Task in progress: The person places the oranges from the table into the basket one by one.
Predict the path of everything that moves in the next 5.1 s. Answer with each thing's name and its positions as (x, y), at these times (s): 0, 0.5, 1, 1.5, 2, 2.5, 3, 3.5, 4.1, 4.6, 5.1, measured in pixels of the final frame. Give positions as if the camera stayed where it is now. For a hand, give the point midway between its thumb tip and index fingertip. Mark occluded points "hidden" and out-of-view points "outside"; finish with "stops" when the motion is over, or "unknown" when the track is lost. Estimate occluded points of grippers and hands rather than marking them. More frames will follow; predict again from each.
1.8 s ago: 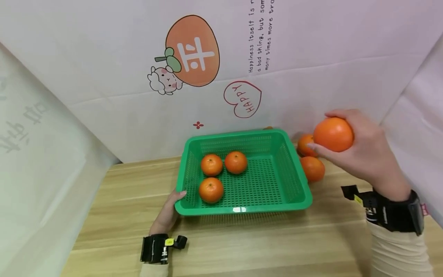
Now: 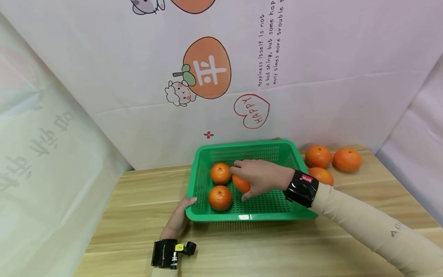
orange: (244, 180) (242, 190) (243, 191) (243, 192) (244, 193) (248, 193) stops
right hand: (241, 188) (240, 198) (240, 201) (240, 201) (237, 200) (240, 194) (250, 176) (271, 158) (289, 159) (307, 162) (314, 168)

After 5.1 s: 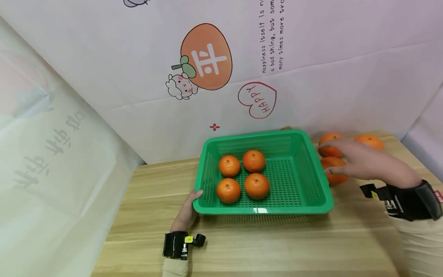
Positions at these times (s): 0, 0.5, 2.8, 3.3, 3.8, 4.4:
orange: (334, 171) (334, 171) hidden hidden (340, 153) (324, 141)

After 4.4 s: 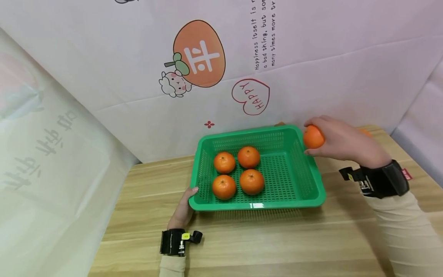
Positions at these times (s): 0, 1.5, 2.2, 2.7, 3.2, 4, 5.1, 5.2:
orange: (316, 137) (267, 142) (268, 153) (268, 157) (268, 157) (272, 157) (280, 158) (280, 158)
right hand: (309, 141) (264, 149) (264, 159) (264, 163) (264, 166) (268, 160) (281, 146) (285, 144)

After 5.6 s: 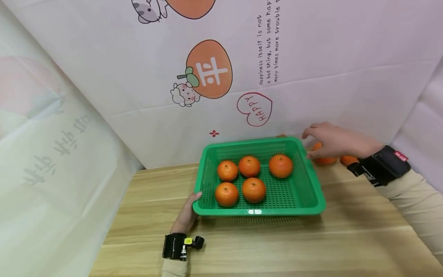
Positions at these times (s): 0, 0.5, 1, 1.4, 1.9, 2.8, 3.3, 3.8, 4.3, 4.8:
orange: (352, 158) (352, 158) (352, 158) (352, 158) (352, 158) (353, 154) (352, 154) (353, 154) (360, 146) (361, 138)
right hand: (309, 149) (334, 146) (350, 143) (353, 149) (352, 154) (349, 158) (349, 158) (347, 158) (358, 151) (359, 141)

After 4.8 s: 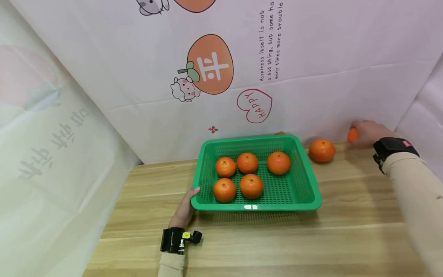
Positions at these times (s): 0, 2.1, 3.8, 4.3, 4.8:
orange: (357, 135) (280, 172) (274, 188) (276, 189) (284, 189)
right hand: (354, 139) (277, 178) (275, 196) (278, 196) (278, 194)

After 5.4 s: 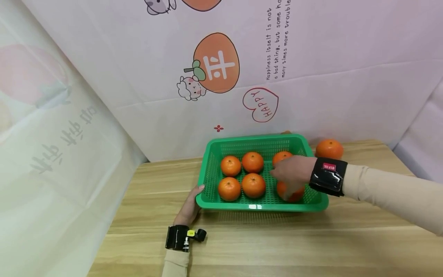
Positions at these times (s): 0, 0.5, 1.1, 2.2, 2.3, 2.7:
right hand: (284, 190) (298, 175) (326, 145) (336, 141) (335, 143) (327, 149)

